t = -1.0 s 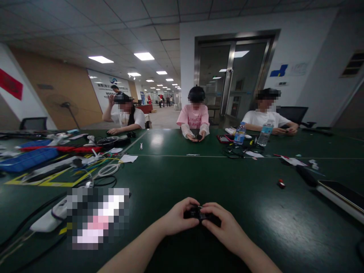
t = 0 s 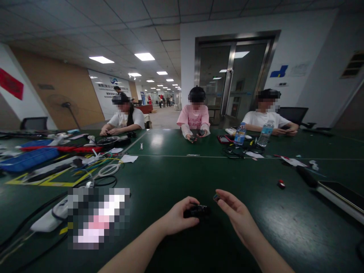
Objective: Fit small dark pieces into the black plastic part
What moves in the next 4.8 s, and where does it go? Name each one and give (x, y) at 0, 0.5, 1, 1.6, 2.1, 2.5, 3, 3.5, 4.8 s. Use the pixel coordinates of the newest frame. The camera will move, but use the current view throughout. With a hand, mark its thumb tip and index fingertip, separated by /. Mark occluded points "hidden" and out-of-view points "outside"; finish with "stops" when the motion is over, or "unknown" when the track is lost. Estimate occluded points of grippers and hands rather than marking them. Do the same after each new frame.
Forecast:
small dark piece: (216, 197) (231, 189) (237, 188) (226, 192) (203, 207) (202, 214) stops
right hand: (218, 200)/(216, 191) (235, 190)/(230, 187) (240, 189)/(233, 187) (229, 193)/(224, 189) (207, 212)/(203, 204) (205, 221)/(199, 212) (208, 222)/(201, 205) (209, 221)/(201, 209) (208, 222)/(201, 209)

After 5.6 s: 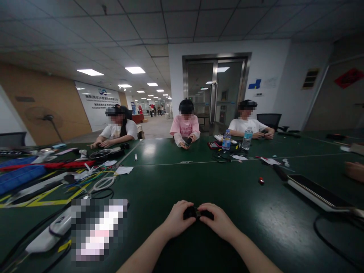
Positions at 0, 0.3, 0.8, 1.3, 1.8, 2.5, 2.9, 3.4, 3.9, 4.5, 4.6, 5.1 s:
small dark piece: (198, 214) (198, 213) (198, 213) (198, 214) (198, 216) (198, 216) (198, 216) (198, 215) (211, 196) (223, 188) (222, 189) (220, 192)
right hand: (202, 218)/(197, 210) (201, 217)/(197, 211) (202, 219)/(197, 212) (201, 220)/(197, 214) (200, 221)/(196, 213) (201, 221)/(198, 211) (201, 222)/(198, 215) (200, 219)/(197, 215) (211, 198)/(210, 192) (225, 189)/(223, 186) (224, 190)/(222, 186) (221, 191)/(220, 188)

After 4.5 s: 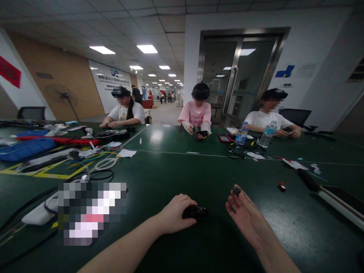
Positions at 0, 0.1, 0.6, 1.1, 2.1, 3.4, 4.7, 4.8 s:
small dark piece: (237, 190) (235, 191) (232, 194) (229, 194) (201, 214) (200, 209) (200, 215) (200, 216)
right hand: (240, 192)/(237, 187) (239, 193)/(236, 188) (235, 195)/(233, 189) (232, 197)/(229, 192) (202, 221)/(198, 213) stops

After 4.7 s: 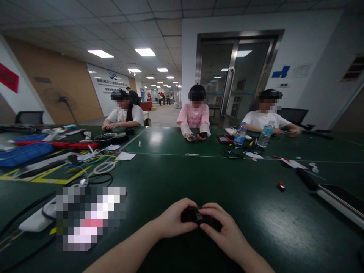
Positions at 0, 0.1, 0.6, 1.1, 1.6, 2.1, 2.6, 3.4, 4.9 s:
small dark piece: (200, 217) (200, 218) (200, 216) (199, 217) (199, 217) (200, 216) (201, 216) (200, 214) (219, 198)
right hand: (203, 225)/(198, 213) (203, 224)/(198, 215) (205, 224)/(198, 212) (204, 222)/(198, 214) (202, 226)/(197, 217) (204, 224)/(198, 215) (205, 222)/(199, 212) (204, 224)/(197, 215) (222, 200)/(219, 192)

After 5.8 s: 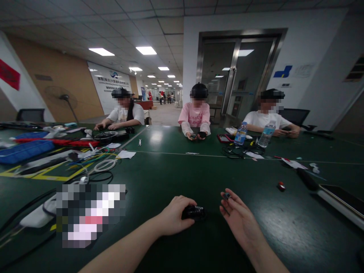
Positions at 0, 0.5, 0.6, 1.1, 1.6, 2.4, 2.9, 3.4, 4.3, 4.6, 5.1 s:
small dark piece: (226, 196) (225, 196) (223, 196) (206, 206) (198, 213) (199, 210) (198, 210) (197, 212) (199, 215) stops
right hand: (229, 196)/(227, 190) (228, 196)/(226, 191) (227, 196)/(226, 191) (208, 210)/(206, 201) (201, 219)/(194, 212) (206, 219)/(199, 205) (205, 219)/(199, 204) (203, 218)/(196, 214) (202, 220)/(197, 212) stops

